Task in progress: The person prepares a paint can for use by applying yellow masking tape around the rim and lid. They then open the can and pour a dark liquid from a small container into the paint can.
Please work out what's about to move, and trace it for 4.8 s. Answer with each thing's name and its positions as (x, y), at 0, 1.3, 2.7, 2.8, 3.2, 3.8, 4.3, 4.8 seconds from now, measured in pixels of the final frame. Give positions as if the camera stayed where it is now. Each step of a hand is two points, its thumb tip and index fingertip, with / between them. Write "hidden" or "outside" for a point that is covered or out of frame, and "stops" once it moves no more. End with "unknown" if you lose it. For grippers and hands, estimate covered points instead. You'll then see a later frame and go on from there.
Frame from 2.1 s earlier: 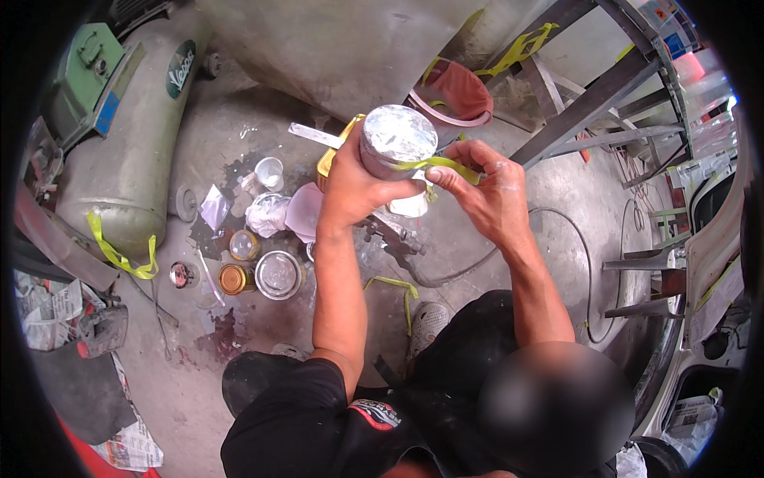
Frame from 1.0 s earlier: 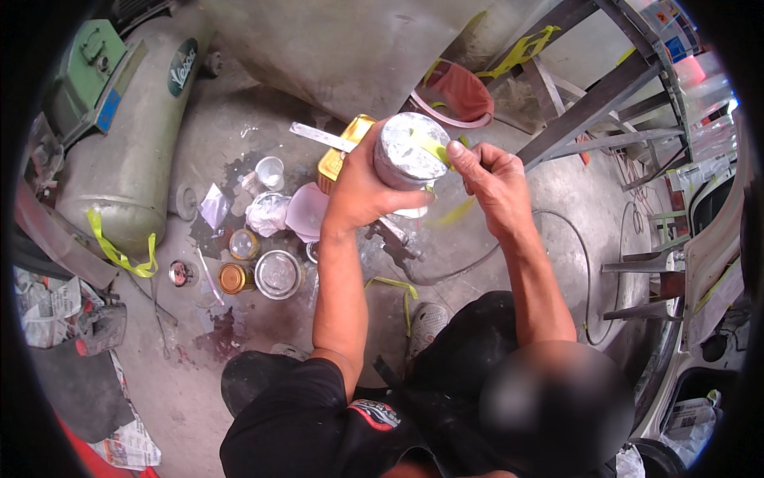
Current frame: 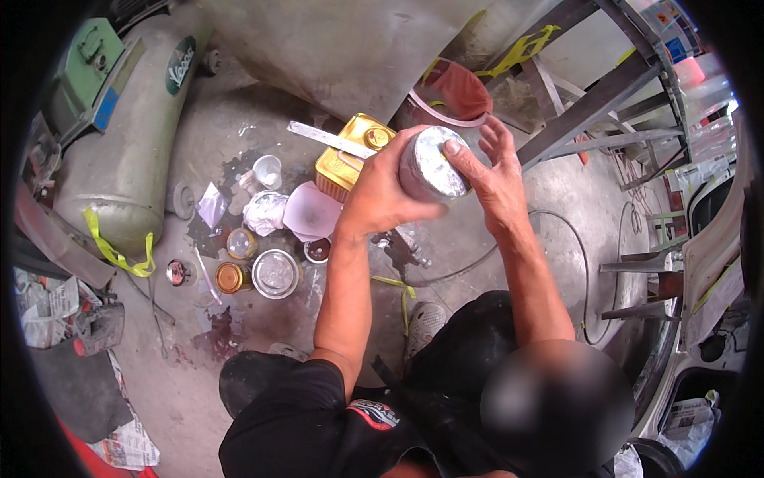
paint-stained metal can (spray gun cup): (434, 164) (418, 161) (434, 177) (436, 179) (405, 160) (393, 155) stops
strip of yellow masking tape: (451, 155) (448, 171) (463, 190) (465, 194) (441, 189) (433, 173) (441, 168) (464, 150)
left hand: (445, 207)/(431, 132) (428, 202)/(416, 131) (441, 225)/(435, 144) (440, 230)/(438, 146) (419, 216)/(409, 137) (409, 202)/(396, 135) stops
right hand: (456, 142)/(488, 119) (456, 141)/(434, 141) (440, 157)/(443, 148) (444, 154)/(448, 152) (495, 125)/(474, 135) (451, 150)/(432, 164) (450, 161)/(448, 174) (485, 150)/(471, 160)

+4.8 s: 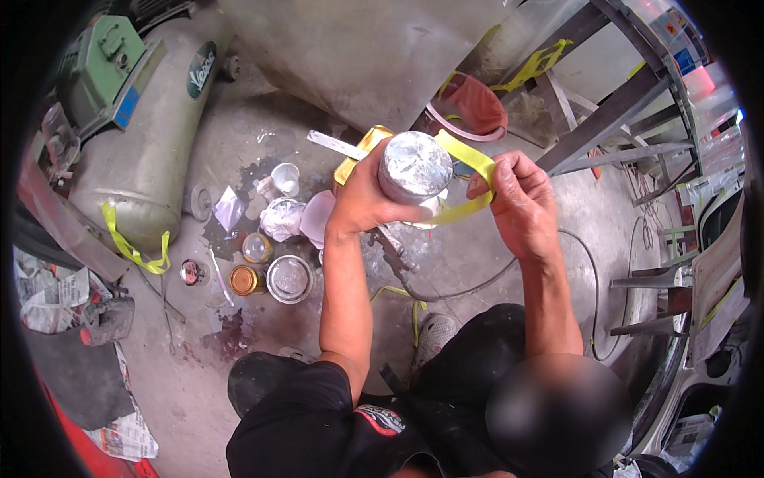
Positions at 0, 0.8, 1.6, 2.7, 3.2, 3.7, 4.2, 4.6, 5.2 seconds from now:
paint-stained metal can (spray gun cup): (414, 168) (420, 170) (424, 171) (418, 169) (419, 169) (423, 174) (440, 187) (403, 164) (414, 173)
strip of yellow masking tape: (479, 165) (448, 180) (457, 184) (450, 172) (446, 183) (436, 170) (465, 205) (432, 191) (436, 194)
left hand: (429, 211)/(415, 144) (433, 216)/(423, 143) (434, 215)/(423, 143) (433, 211)/(418, 141) (432, 213)/(419, 140) (432, 219)/(424, 144) (445, 235)/(442, 154) (419, 214)/(409, 147) (425, 223)/(419, 152)
right hand: (499, 165)/(486, 175) (453, 168)/(456, 188) (476, 153)/(459, 174) (454, 170)/(466, 190) (448, 173)/(458, 198) (440, 180)/(472, 156) (452, 174)/(477, 147) (472, 160)/(483, 142) (437, 191)/(445, 156)

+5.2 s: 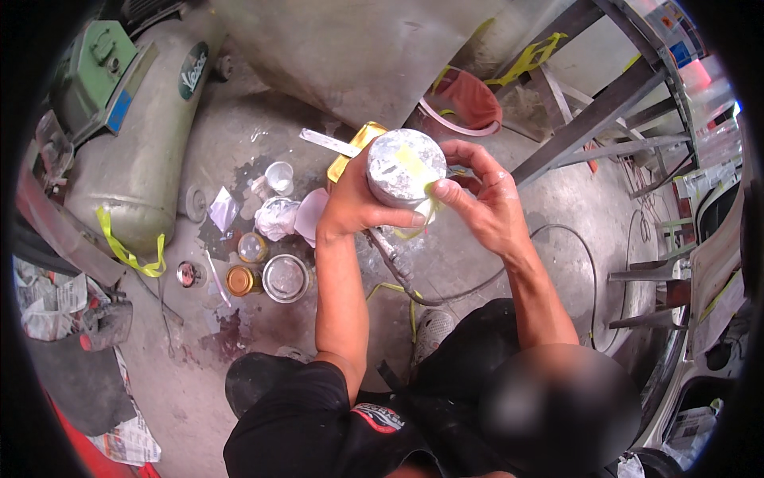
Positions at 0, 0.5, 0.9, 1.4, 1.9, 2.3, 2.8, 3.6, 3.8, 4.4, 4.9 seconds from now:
paint-stained metal can (spray gun cup): (406, 168) (382, 155) (400, 157) (406, 155) (376, 146) (377, 149) (384, 150) (384, 148) (396, 153) (404, 154) (408, 154)
strip of yellow masking tape: (429, 190) (408, 172) (426, 166) (432, 166) (400, 160) (403, 158) (408, 160) (413, 156) (425, 163) (432, 167) (436, 164)
left hand: (418, 220)/(411, 147) (410, 208)/(399, 142) (413, 202)/(407, 137) (419, 202)/(409, 135) (387, 193)/(387, 132) (390, 194)/(391, 131) (399, 198)/(403, 134) (397, 200)/(401, 131) (408, 204)/(403, 132) (422, 206)/(406, 132) (424, 205)/(411, 133)
right hand: (429, 187)/(437, 151) (427, 189)/(437, 150) (430, 179)/(439, 155) (422, 187)/(429, 148) (424, 201)/(434, 147) (409, 192)/(418, 162) (414, 207)/(419, 155) (412, 200)/(419, 163) (429, 172)/(421, 149) (440, 166)/(422, 150) (429, 170)/(421, 151)

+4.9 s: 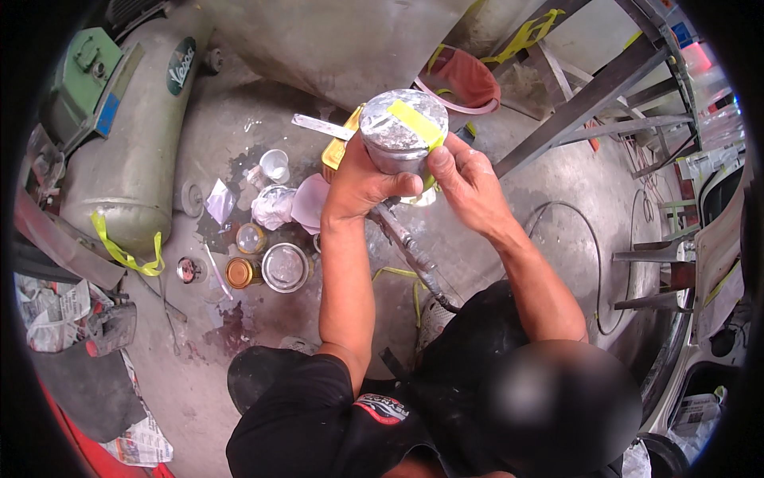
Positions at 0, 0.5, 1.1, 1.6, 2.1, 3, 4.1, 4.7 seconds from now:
paint-stained metal can (spray gun cup): (403, 133) (392, 132) (378, 132) (356, 125) (350, 126) (443, 151) (415, 198) (417, 198)
strip of yellow masking tape: (433, 142) (432, 140) (406, 140) (397, 173) (437, 151) (494, 195) (456, 127) (468, 114)
right hand: (425, 149)/(417, 130) (432, 150)/(423, 133) (446, 130)/(411, 131) (408, 193)/(407, 155) (493, 182)/(468, 167) (490, 126)/(497, 99) (457, 141)/(457, 125) (472, 129)/(464, 125)

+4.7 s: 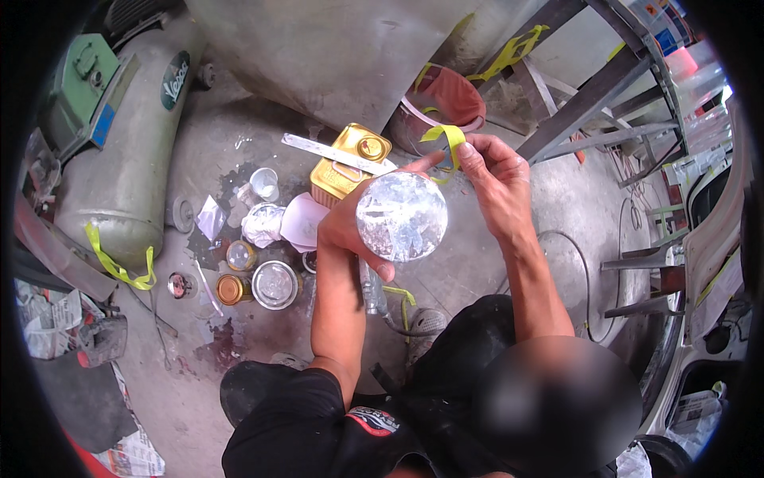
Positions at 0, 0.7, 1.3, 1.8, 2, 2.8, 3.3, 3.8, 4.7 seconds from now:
paint-stained metal can (spray gun cup): (402, 217) (398, 219) (406, 199) (435, 183) (435, 181) (443, 176) (440, 177) (438, 176) (454, 172)
strip of yellow masking tape: (451, 135) (429, 152) (409, 135) (407, 134) (406, 134) (408, 141) (405, 143) (406, 142) (401, 140)
left hand: (377, 289)/(431, 185) (376, 291)/(418, 167) (400, 266)/(401, 145) (445, 237)/(435, 155) (449, 235)/(439, 156) (462, 211)/(443, 151) (457, 211)/(441, 153) (456, 211)/(440, 153) (474, 218)/(448, 148)
right hand: (456, 149)/(448, 145) (446, 153)/(447, 151) (463, 142)/(459, 141) (463, 146)/(447, 138) (465, 147)/(448, 138) (425, 181)/(446, 136) (419, 183)/(443, 138) (419, 184)/(442, 138) (438, 185)/(479, 116)

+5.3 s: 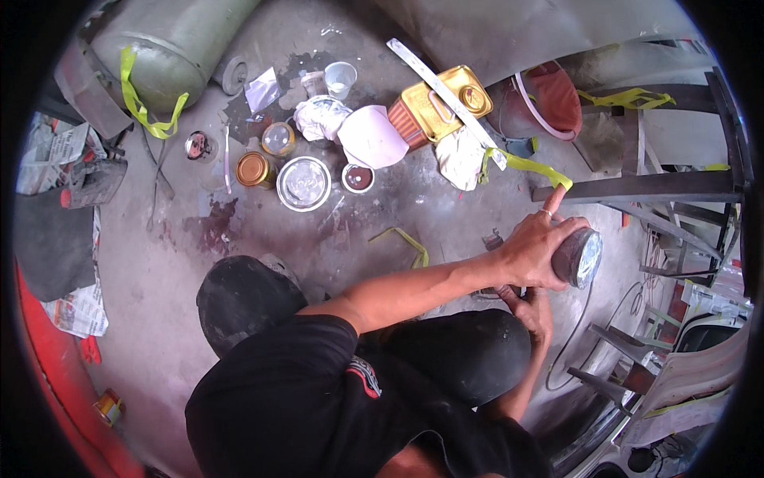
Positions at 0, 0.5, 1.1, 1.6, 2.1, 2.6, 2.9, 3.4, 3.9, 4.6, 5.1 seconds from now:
paint-stained metal can (spray gun cup): (575, 257) (485, 205) (417, 174) (419, 172) (434, 175) stops
strip of yellow masking tape: (531, 166) (638, 188) (485, 151) (391, 149) (421, 90) (421, 51) (476, 82) (439, 70) (547, 61) (584, 94) (582, 88)
left hand: (561, 283)/(586, 222) (608, 269)/(648, 217) (523, 133)/(525, 62) (415, 80)/(426, 63) outside outside outside (431, 58)/(426, 34) (454, 122)/(444, 103) (445, 152)/(443, 124) (447, 136)/(438, 116)
right hand: (497, 285)/(505, 266) (502, 287)/(504, 274) (431, 228)/(427, 214) (440, 229)/(450, 204) (580, 49)/(547, 33) (457, 98)/(439, 97) (517, 129)/(504, 121) (564, 63)/(563, 55) (618, 36)/(641, 42) (674, 92)/(666, 81) (669, 93)/(658, 77)

